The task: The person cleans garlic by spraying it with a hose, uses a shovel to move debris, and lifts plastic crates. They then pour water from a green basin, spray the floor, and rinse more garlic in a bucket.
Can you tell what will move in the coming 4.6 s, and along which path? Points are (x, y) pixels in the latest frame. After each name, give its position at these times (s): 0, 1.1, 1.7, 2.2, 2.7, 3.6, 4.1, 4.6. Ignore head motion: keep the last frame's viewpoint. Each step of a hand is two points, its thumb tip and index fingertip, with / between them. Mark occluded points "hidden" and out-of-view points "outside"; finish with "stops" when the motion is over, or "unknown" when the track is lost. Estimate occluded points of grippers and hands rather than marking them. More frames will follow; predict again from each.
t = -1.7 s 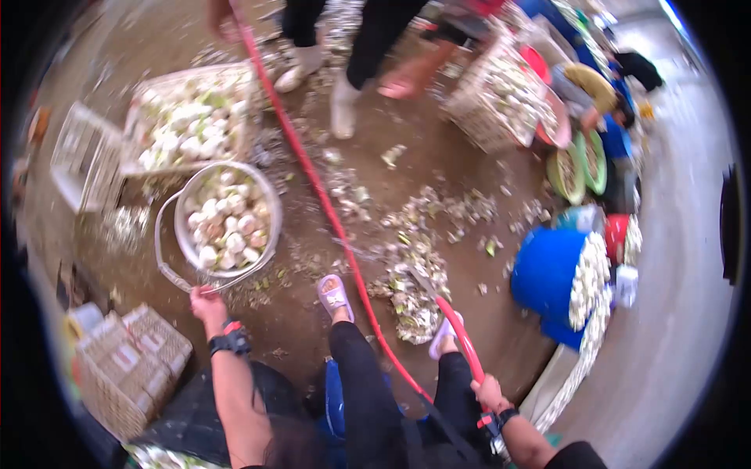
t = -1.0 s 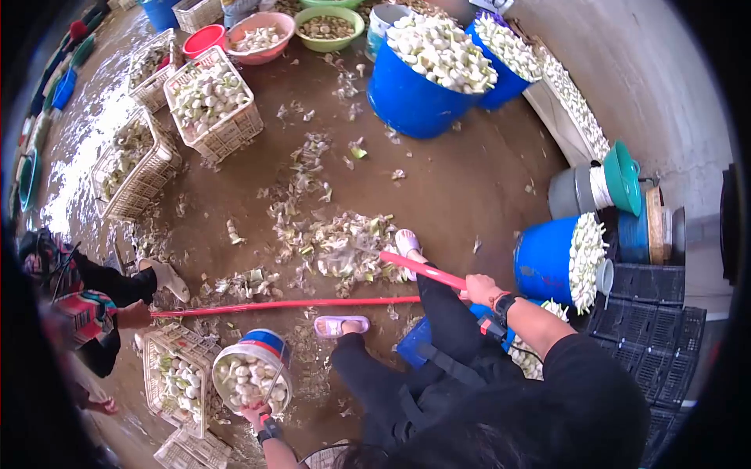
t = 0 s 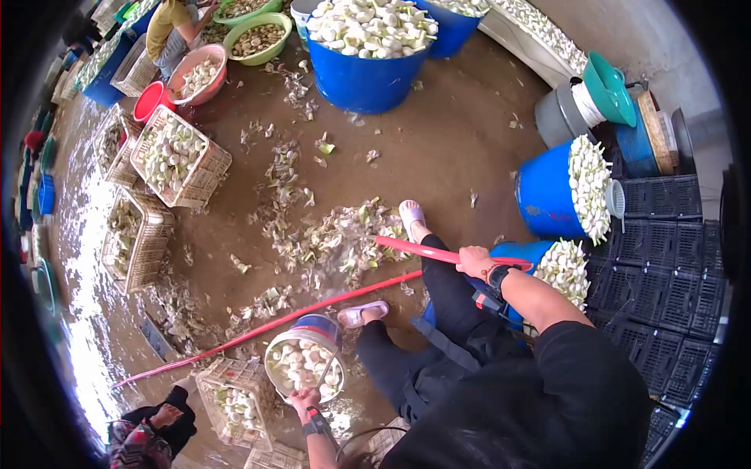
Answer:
white plastic bucket of garlic: (305, 361) (466, 111) (451, 122) stops
long red water hose: (432, 253) (516, 175) (513, 136) (517, 106) (518, 114) (514, 104) (514, 98) (511, 98)
left hand: (295, 391)/(298, 397) (465, 102)/(464, 102) (421, 108)/(420, 111) (457, 93)/(455, 94) (456, 141)/(458, 142) (442, 136)/(442, 136) (495, 195)/(493, 197) (553, 256)/(553, 255)
right hand: (458, 268)/(466, 261) (526, 194)/(527, 198) (530, 151)/(535, 157) (532, 121)/(534, 129) (537, 132)/(539, 142) (533, 121)/(537, 128) (530, 118)/(534, 122) (525, 117)/(528, 122)

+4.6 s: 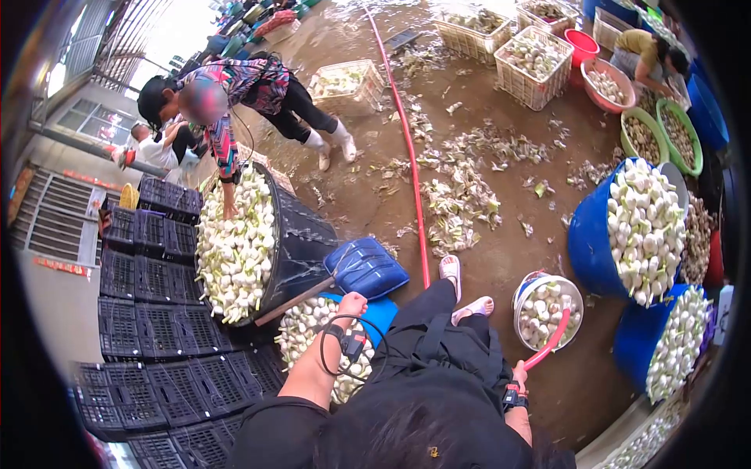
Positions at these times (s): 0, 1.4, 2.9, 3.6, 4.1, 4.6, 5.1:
long red water hose: (547, 348) (538, 354) (526, 327) (535, 333) stops
blue shovel with wooden handle: (359, 270) (359, 270) (358, 271) (356, 283) (363, 274) (440, 228) (528, 220)
left hand: (366, 299)/(366, 302) (353, 303)/(352, 305) (302, 285)/(297, 281) (305, 305)/(303, 292) (325, 288)/(323, 286) (392, 232)/(394, 220) (532, 186)/(523, 178)
right hand: (521, 359)/(515, 365) (511, 365)/(503, 372) (500, 346)/(492, 359) (508, 353)/(503, 361) (504, 352)/(499, 359) (504, 344)/(497, 348) (507, 345)/(504, 347)

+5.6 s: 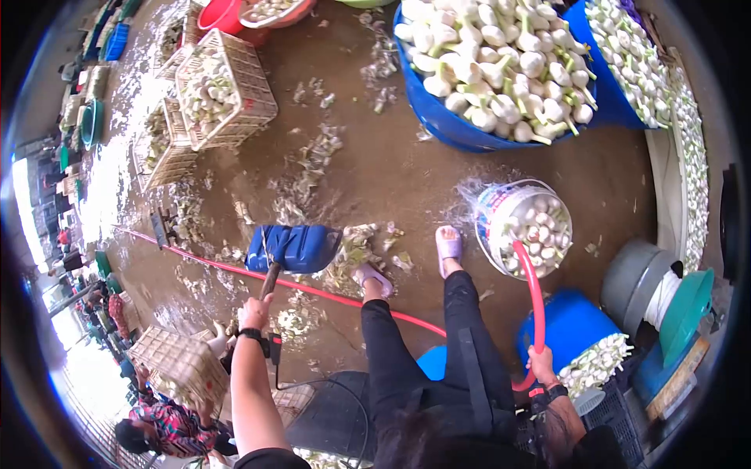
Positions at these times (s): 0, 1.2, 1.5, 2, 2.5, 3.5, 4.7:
long red water hose: (537, 300) (521, 295) (515, 303) (508, 302) (500, 264) (405, 254) (305, 248)
blue shovel with wooden handle: (289, 252) (351, 70) (312, 151) (252, 217) (398, 153) (285, 104) (185, 235)
left hand: (272, 296)/(258, 308) (336, 122)/(324, 130) (274, 215)/(263, 216) (223, 281)/(219, 284) (336, 207)/(325, 201) (254, 165)/(250, 167) (181, 289)/(181, 294)
right hand: (531, 347)/(531, 349) (511, 346)/(510, 351) (503, 350)/(502, 355) (499, 348)/(500, 351) (509, 314)/(514, 319) (418, 305)/(432, 308) (321, 292)/(335, 289)

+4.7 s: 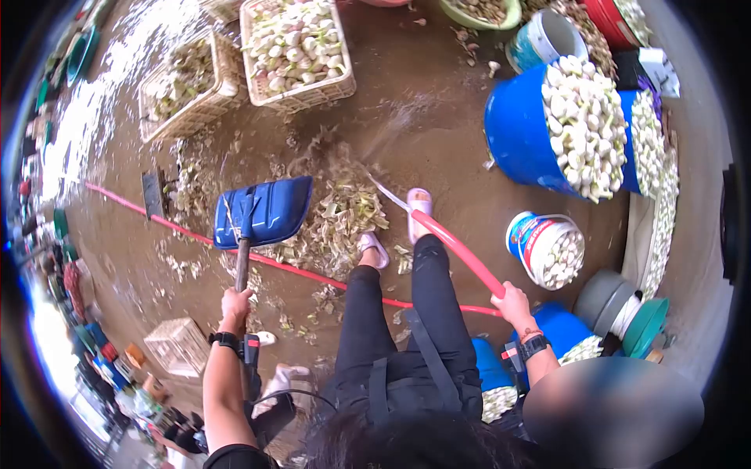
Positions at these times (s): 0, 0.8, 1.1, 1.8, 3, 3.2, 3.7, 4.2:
long red water hose: (467, 256) (460, 221) (447, 234) (447, 303) (455, 239) (470, 230) (482, 238) (446, 330)
blue shovel with wooden handle: (258, 217) (380, 332) (410, 341) (451, 349) (337, 302) (298, 268) (249, 209) (255, 206)
left hand: (249, 292)/(244, 297) (420, 381)/(423, 383) (444, 391)/(448, 392) (486, 402)/(490, 402) (364, 353)/(369, 354) (340, 321)/(344, 323) (304, 239)/(305, 242) (415, 336)/(415, 327)
right hand: (495, 295)/(504, 292) (505, 246)/(506, 244) (497, 257)/(501, 255) (494, 310)/(502, 307) (506, 266)/(511, 261) (520, 263)/(524, 258) (526, 270)/(530, 261) (500, 329)/(501, 317)

